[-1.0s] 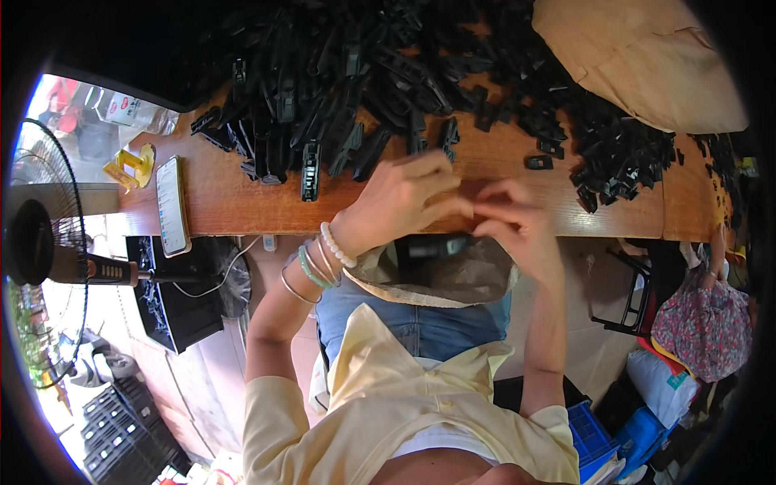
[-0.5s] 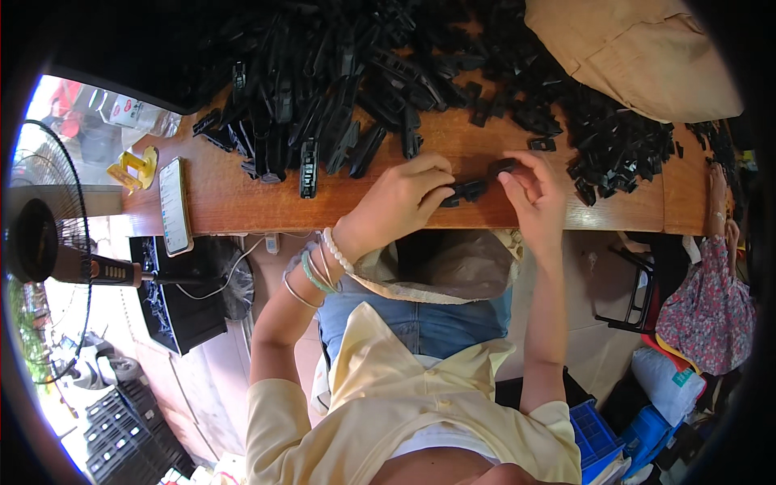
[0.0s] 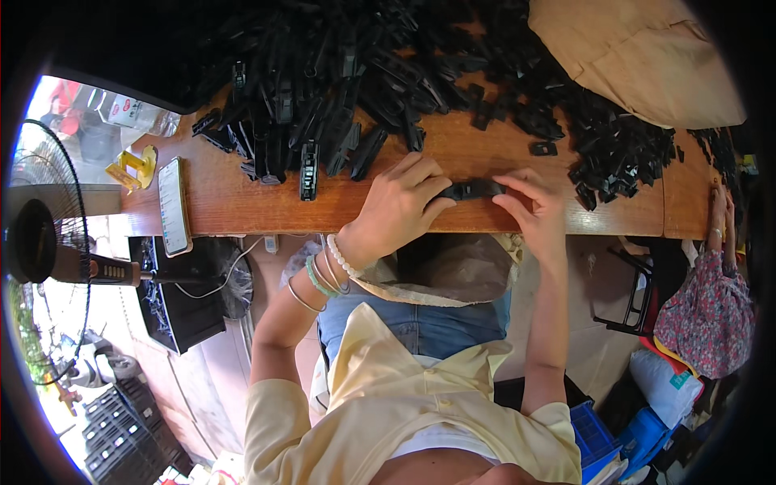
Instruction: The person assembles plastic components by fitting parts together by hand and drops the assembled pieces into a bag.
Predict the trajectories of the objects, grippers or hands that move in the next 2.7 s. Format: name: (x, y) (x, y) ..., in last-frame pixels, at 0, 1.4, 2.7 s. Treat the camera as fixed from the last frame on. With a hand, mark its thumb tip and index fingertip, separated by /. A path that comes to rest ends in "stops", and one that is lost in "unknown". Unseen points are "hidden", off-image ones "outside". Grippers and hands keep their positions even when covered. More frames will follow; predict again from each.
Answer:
long black plastic housing: (412, 131) (428, 181) hidden
small black plastic clip: (543, 149) (487, 136) hidden
left hand: (447, 204)/(445, 184) (444, 211)/(442, 202) (446, 123)/(446, 85)
right hand: (493, 199)/(495, 178) (486, 143)/(491, 135) (516, 84)/(514, 60)

